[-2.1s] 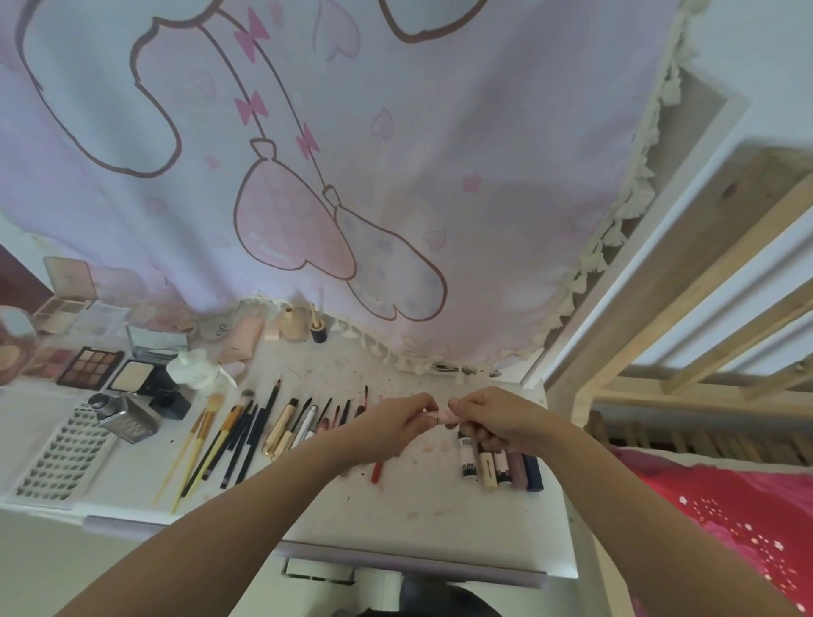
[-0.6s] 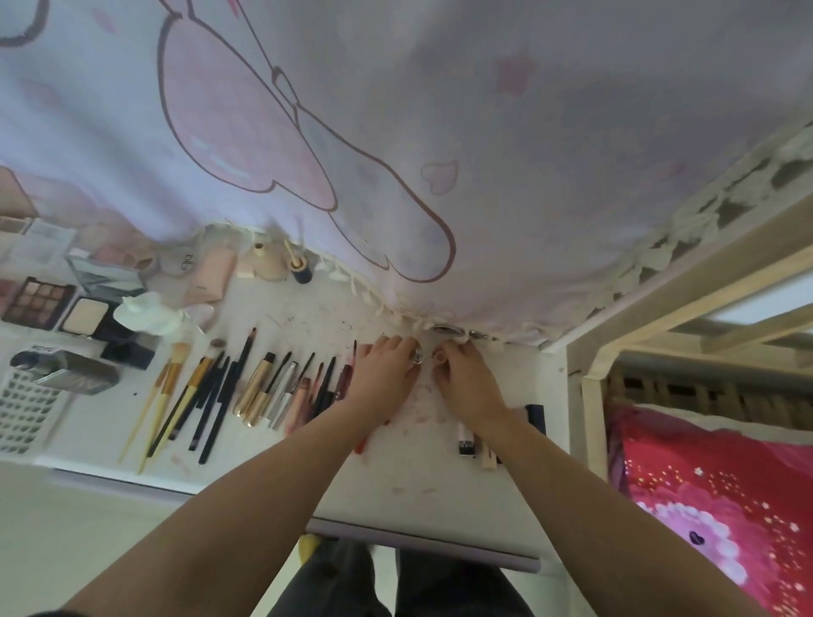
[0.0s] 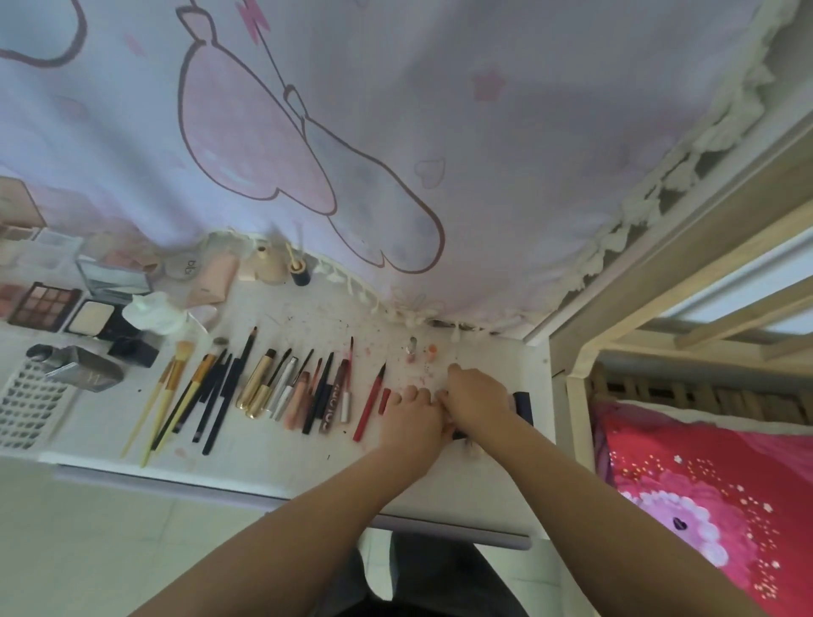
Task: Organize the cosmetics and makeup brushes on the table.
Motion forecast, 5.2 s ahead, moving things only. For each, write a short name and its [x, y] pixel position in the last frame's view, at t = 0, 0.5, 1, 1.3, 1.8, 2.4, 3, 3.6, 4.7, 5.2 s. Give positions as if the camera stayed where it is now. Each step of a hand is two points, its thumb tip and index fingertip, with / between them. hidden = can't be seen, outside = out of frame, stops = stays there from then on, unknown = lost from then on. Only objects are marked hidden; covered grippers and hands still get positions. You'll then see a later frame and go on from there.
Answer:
pale pink lip gloss tube: hidden hidden [437, 381] [421, 379] [422, 382] [392, 363] [405, 372] stops
black-and-white applicator cap: hidden hidden [451, 378] [434, 379] [437, 383] [478, 366] [436, 373] stops
beige lip gloss tube: [459, 451] [459, 451] [459, 451] [459, 451] [459, 451] [459, 451] [459, 451] hidden [415, 402] [421, 402]
black applicator cap: hidden hidden [439, 429] [439, 429] [439, 429] [439, 429] [439, 429] [409, 413] [417, 446] [434, 439]
left hand: [451, 413]/[433, 400] [458, 416]/[436, 412] [443, 381]/[433, 394] [426, 380]/[414, 382] [428, 384]/[423, 376] [393, 365]/[389, 360] [408, 374]/[405, 365] [410, 432]/[399, 416] [421, 405]/[415, 413] [426, 405]/[420, 411]
right hand: [443, 384]/[452, 381] [445, 385]/[453, 388] [438, 353]/[451, 373] [425, 354]/[427, 376] [429, 374]/[430, 377] [478, 372]/[466, 373] [434, 372]/[430, 357] [402, 406]/[425, 409] [429, 392]/[430, 400] [436, 372]/[433, 400]

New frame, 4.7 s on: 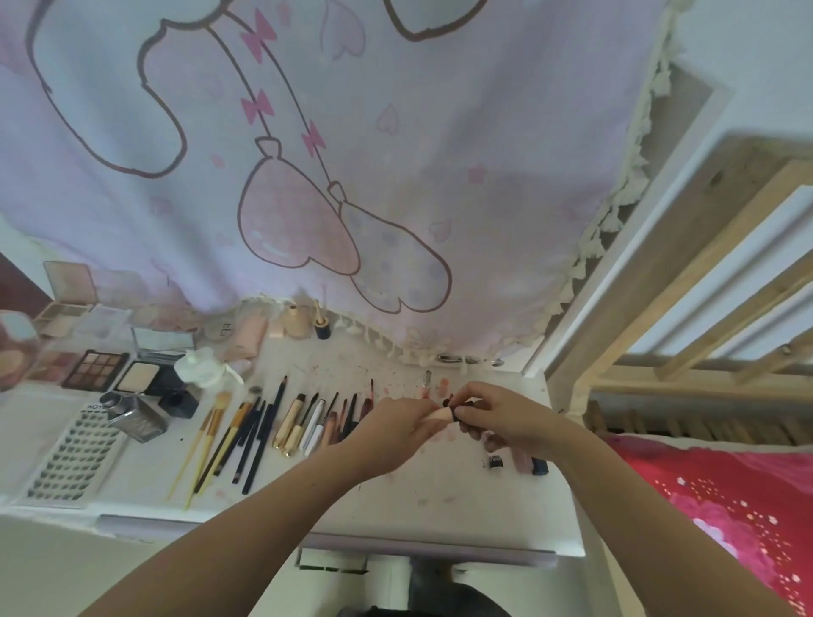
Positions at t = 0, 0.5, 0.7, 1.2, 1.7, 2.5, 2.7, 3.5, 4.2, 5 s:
beige lip gloss tube: [440, 415] [444, 413] [444, 414] [444, 413] [416, 413] [418, 432] stops
black applicator cap: [456, 413] [467, 410] [463, 412] [463, 408] [486, 409] [447, 431] stops
pale pink lip gloss tube: [496, 445] [496, 445] [496, 445] [496, 445] [496, 445] [496, 445] [496, 445] [469, 464] [451, 447] [450, 426]
black-and-white applicator cap: [494, 462] [494, 462] [494, 462] [494, 462] [494, 462] [494, 462] [494, 462] [464, 476] [466, 445] [468, 424]
left hand: [444, 418]/[439, 428] [449, 418]/[444, 424] [447, 419]/[441, 426] [447, 415]/[442, 418] [419, 419]/[414, 418] [424, 433]/[417, 424] [425, 434]/[417, 420] [477, 468]/[464, 467] [459, 447]/[456, 462] [457, 422]/[449, 445]
right hand: [450, 405]/[451, 413] [455, 387]/[453, 414] [453, 397]/[450, 409] [455, 398]/[454, 409] [485, 411]/[484, 411] [444, 439]/[443, 431] [444, 439]/[444, 429] [466, 434]/[472, 453] [465, 432]/[466, 446] [469, 403]/[463, 415]

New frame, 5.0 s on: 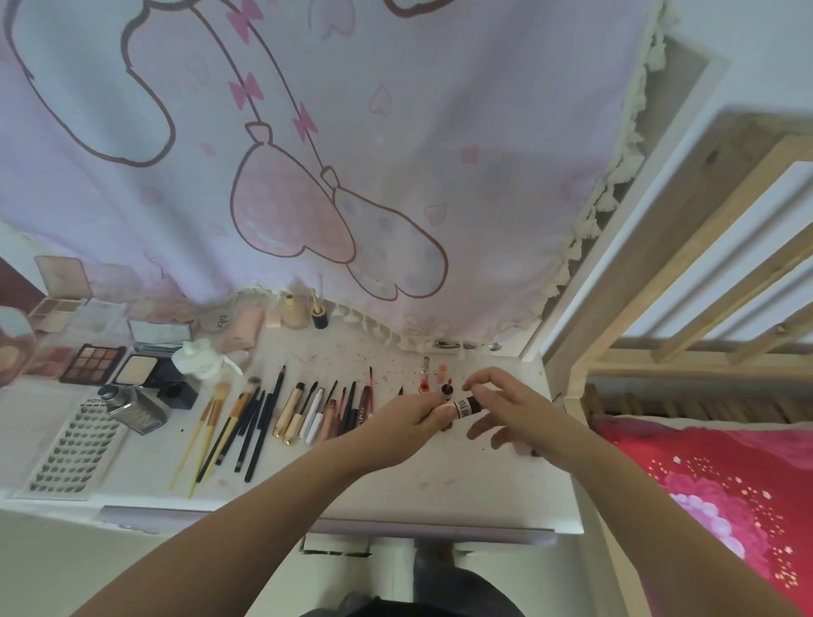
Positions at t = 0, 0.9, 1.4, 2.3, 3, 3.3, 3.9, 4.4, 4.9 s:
pale pink lip gloss tube: [448, 410] [451, 412] [409, 427] [411, 447] stops
black-and-white applicator cap: [466, 406] [467, 410] [491, 420] [435, 446] stops
mauve lip tint bottle: [520, 440] [520, 440] [520, 440] [520, 440] [513, 430] [510, 425] [489, 434] [490, 473] [496, 440]
dusty pink applicator cap: [513, 411] [513, 411] [513, 411] [513, 411] hidden hidden hidden [511, 467] [515, 436]
left hand: [455, 405]/[448, 428] [458, 407]/[454, 422] [418, 418]/[418, 440] [415, 448]/[412, 439] [522, 425]/[508, 420] [513, 415]/[494, 423] [500, 433]/[488, 439] [497, 476]/[493, 482] [503, 441]/[499, 447]
right hand: [467, 386]/[461, 398] [463, 401]/[454, 405] [489, 423]/[484, 416] [430, 450]/[432, 440] [516, 400]/[500, 392] [501, 394]/[498, 396] [486, 403]/[504, 431] [496, 431]/[502, 478] [513, 427]/[509, 436]

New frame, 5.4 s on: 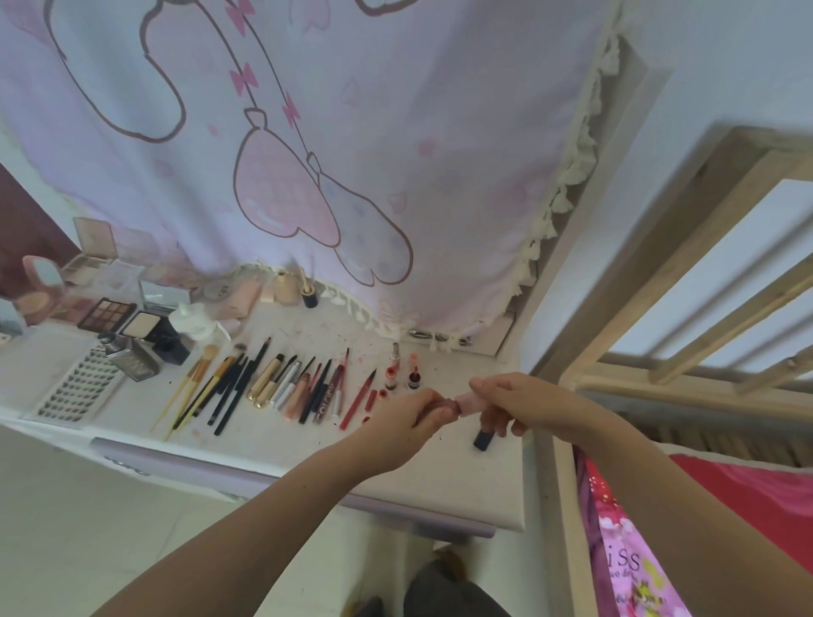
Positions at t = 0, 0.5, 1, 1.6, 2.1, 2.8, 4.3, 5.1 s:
mauve lip tint bottle: [450, 407] [449, 410] [449, 411] [464, 427] [455, 388] [451, 379] stops
dusty pink applicator cap: [469, 403] [469, 408] [468, 408] [485, 423] [507, 377] [480, 371] stops
navy rectangular lipstick: [484, 438] [484, 438] [484, 438] [484, 438] [484, 438] [484, 438] [444, 436] [443, 418]
navy lipstick cap: hidden hidden hidden hidden hidden hidden [491, 417] [469, 407]
left hand: [451, 408]/[449, 416] [452, 412]/[448, 417] [451, 409]/[447, 422] [464, 425]/[456, 443] [462, 394]/[460, 386] [455, 389]/[441, 366] [452, 441]/[450, 433] [446, 414]/[439, 405]
right hand: [463, 382]/[463, 406] [464, 399]/[467, 411] [462, 405]/[460, 397] [481, 423]/[482, 421] [499, 380]/[496, 380] [480, 382]/[477, 367] [488, 409]/[489, 416] [463, 418]/[463, 402]

